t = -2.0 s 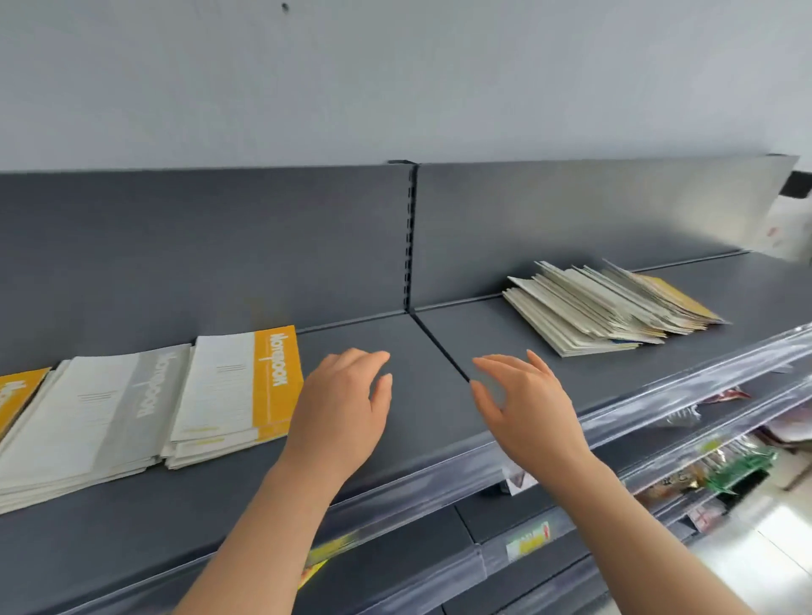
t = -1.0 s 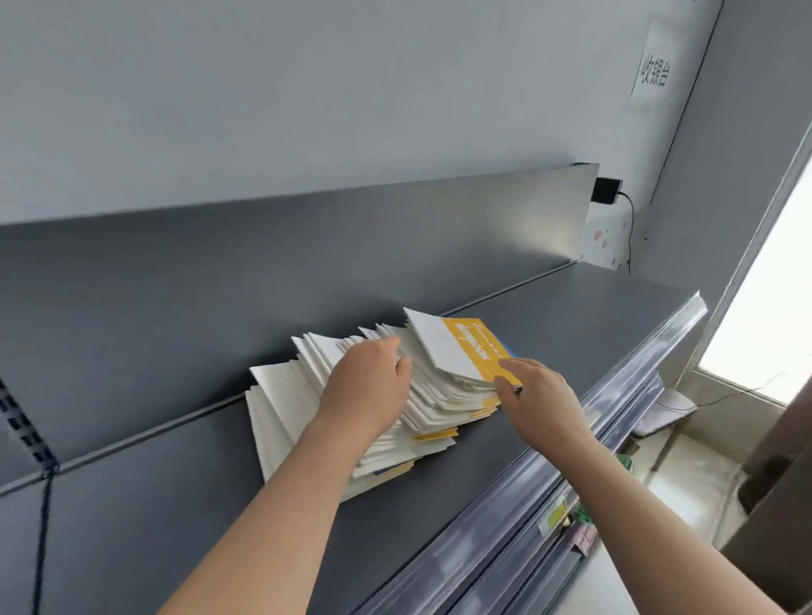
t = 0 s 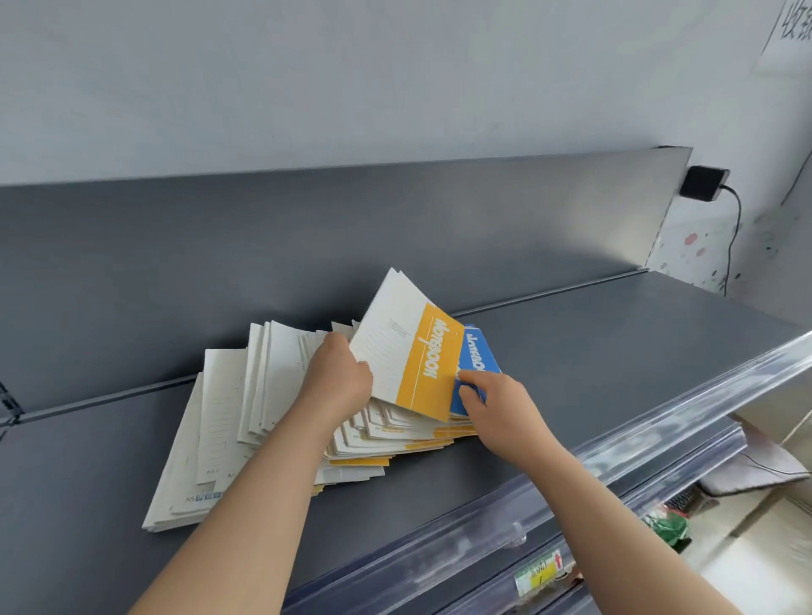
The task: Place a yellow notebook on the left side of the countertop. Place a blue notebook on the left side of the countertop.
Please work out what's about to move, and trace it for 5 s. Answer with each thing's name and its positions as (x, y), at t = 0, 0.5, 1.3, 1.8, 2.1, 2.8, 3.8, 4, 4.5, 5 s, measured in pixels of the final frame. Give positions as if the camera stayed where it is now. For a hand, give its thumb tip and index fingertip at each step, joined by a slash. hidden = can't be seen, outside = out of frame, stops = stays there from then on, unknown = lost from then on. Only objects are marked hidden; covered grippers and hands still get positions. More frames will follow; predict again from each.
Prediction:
yellow and white notebook: (409, 349) (342, 304) outside outside outside outside stops
blue and white notebook: (472, 361) (472, 361) (472, 361) (472, 361) (472, 361) (472, 361) (416, 359) (408, 356) (399, 364) (383, 365)
left hand: (356, 358)/(355, 350) (276, 347)/(282, 317) outside outside outside outside (386, 351)/(373, 361) (363, 359)/(360, 349) (353, 369)/(354, 357) (328, 371)/(321, 365)
right hand: (469, 379)/(458, 383) (383, 346)/(393, 320) outside outside outside outside (460, 393)/(469, 411) (458, 389)/(463, 389) (460, 389)/(444, 396) (443, 385)/(430, 394)

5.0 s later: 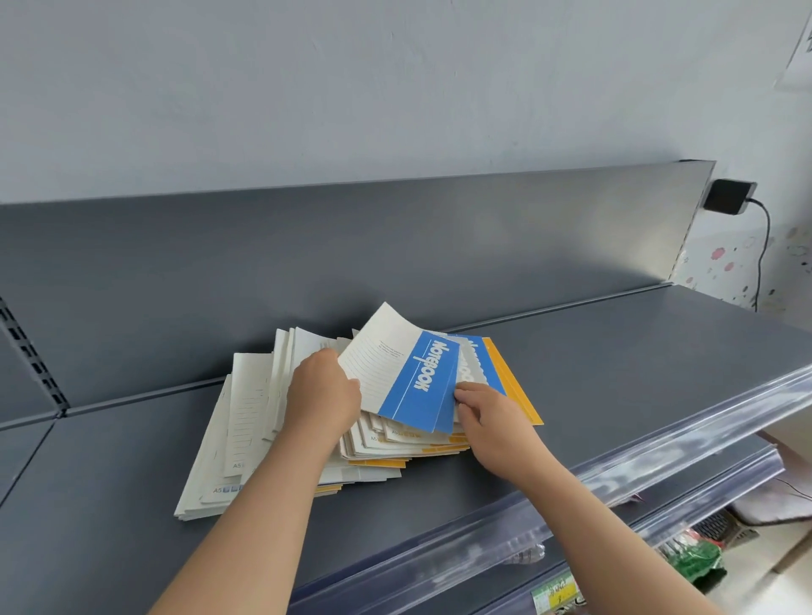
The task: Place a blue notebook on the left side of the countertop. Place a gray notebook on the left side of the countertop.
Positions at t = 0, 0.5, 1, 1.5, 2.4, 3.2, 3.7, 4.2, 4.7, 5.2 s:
blue and white notebook: (401, 370) (390, 367) (311, 323) outside outside outside stops
gray and white notebook: (469, 363) (469, 363) (469, 363) (469, 363) (469, 363) (469, 363) (469, 363) (417, 373) (401, 365) (246, 338)
left hand: (348, 374)/(342, 369) (330, 385)/(330, 377) (255, 367)/(260, 339) outside outside outside (242, 386)/(252, 398) (369, 375)/(363, 382) (356, 367)/(351, 345) (157, 379)/(151, 332)
right hand: (460, 391)/(446, 400) (460, 394)/(448, 415) (361, 361)/(358, 348) outside outside (6, 489)/(53, 441) (404, 391)/(413, 380) (457, 393)/(453, 401) (448, 380)/(443, 379) (275, 364)/(271, 349)

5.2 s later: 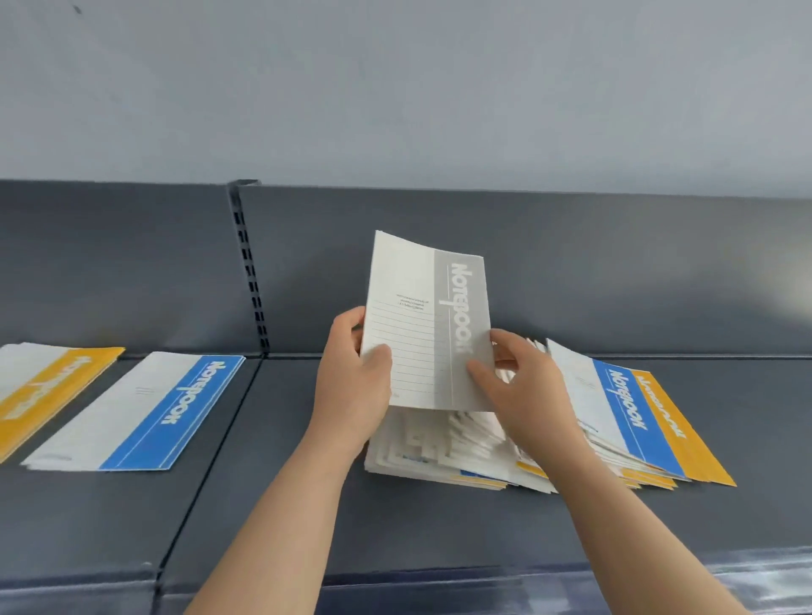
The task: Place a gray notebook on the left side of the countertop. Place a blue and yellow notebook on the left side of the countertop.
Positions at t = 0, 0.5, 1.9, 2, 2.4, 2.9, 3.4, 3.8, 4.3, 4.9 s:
gray and white notebook: (428, 325) (140, 368) outside outside outside outside stops
blue and white notebook: (609, 408) (609, 408) (609, 408) (609, 408) (609, 408) (609, 408) (609, 408) (609, 408) (609, 408) (599, 391)
left hand: (378, 348)/(378, 306) (15, 396)/(53, 353) outside outside outside outside outside outside/(21, 365) (220, 359)/(248, 345) (469, 353)/(461, 371)
right hand: (471, 356)/(475, 341) (150, 384)/(135, 364) outside outside outside outside outside (88, 427)/(140, 398) (315, 410)/(349, 389) (612, 414)/(622, 422)

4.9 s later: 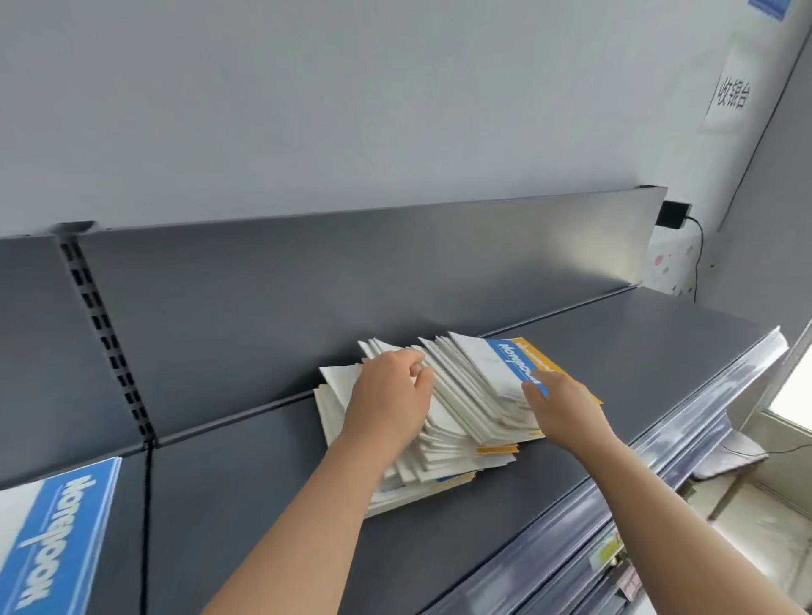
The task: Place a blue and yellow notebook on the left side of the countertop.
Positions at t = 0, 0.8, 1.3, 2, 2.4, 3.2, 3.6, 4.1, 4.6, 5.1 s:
blue and white notebook: (502, 365) (466, 370) (455, 373) (429, 379) (388, 380) outside outside outside outside (29, 574)
yellow and white notebook: (546, 364) (516, 366) (505, 367) (473, 372) (435, 370) outside outside outside stops
left hand: (418, 367)/(415, 386) (432, 366)/(430, 372) (408, 376)/(404, 381) (402, 385)/(392, 375) (365, 400)/(342, 366) outside outside outside outside outside
right hand: (531, 381)/(534, 385) (547, 388)/(539, 408) (517, 380)/(507, 402) (495, 390)/(491, 362) (462, 388)/(471, 362) outside outside outside outside (47, 567)/(52, 583)

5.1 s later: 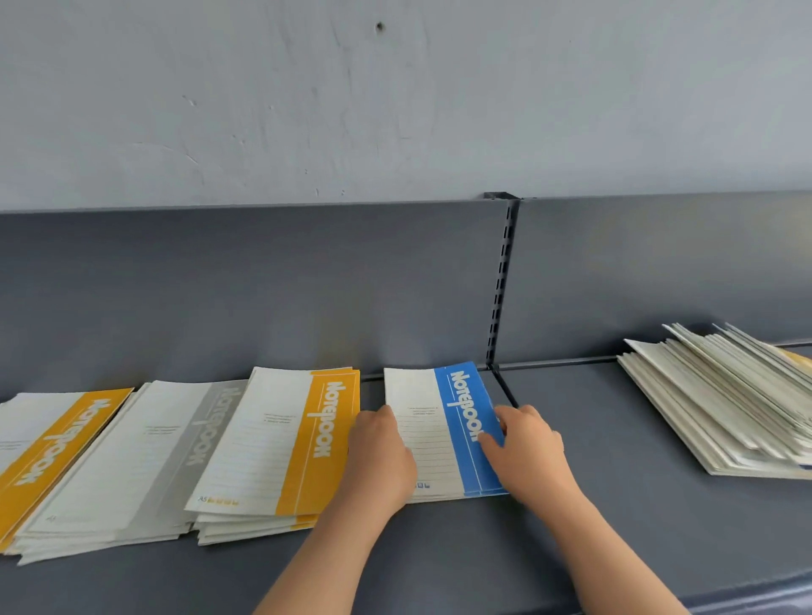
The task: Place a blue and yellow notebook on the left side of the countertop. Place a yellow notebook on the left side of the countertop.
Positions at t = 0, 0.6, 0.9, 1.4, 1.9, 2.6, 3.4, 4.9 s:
yellow and white notebook: outside outside outside outside (806, 373) (772, 375) (760, 382) (366, 416)
gray and white notebook: hidden hidden hidden hidden hidden outside outside (427, 358)
left hand: (408, 439)/(406, 409) (422, 389)/(414, 362) (479, 384)/(476, 366) (607, 375)/(602, 356) (777, 355)/(781, 378) (774, 369)/(781, 377) (777, 368)/(771, 365) (314, 473)/(320, 439)
right hand: (486, 425)/(492, 436) (505, 403)/(511, 413) (566, 410)/(573, 407) (738, 412)/(731, 403) outside outside outside (441, 420)/(432, 391)

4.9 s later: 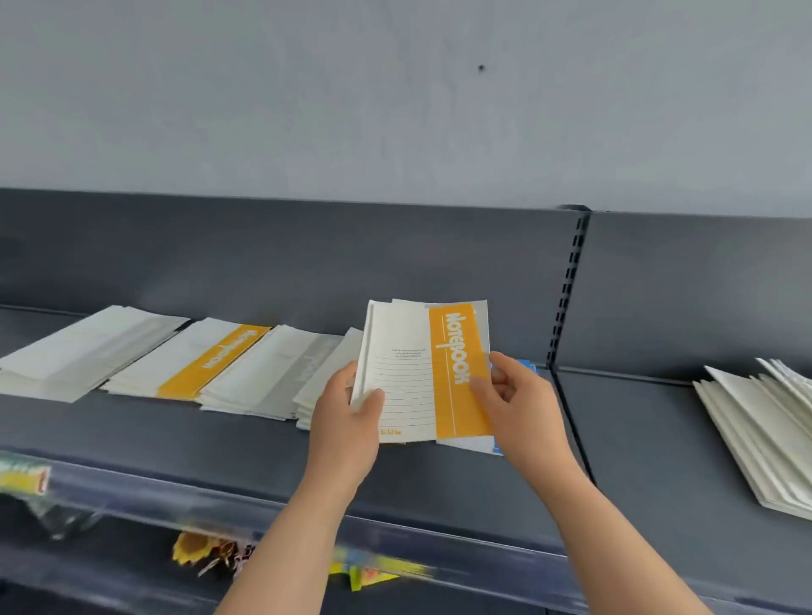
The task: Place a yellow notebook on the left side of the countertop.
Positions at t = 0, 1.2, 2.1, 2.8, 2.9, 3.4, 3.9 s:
yellow and white notebook: (425, 373) (369, 379) stops
yellow and white notebook: hidden (245, 364) (265, 373) (173, 352) (173, 355) (168, 350) (168, 350)
gray and white notebook: (472, 323) (259, 361) stops
left hand: (376, 386)/(384, 364) (213, 355)/(218, 344) (226, 363)/(223, 375) (130, 353)/(146, 345) (130, 364)/(140, 362) (165, 328)/(174, 313) (329, 356)/(345, 344)
right hand: (476, 375)/(475, 354) (294, 364)/(306, 349) (317, 370)/(325, 355) (213, 362)/(235, 353) (212, 365)/(239, 348) (228, 349)/(249, 331) (395, 392)/(417, 376)

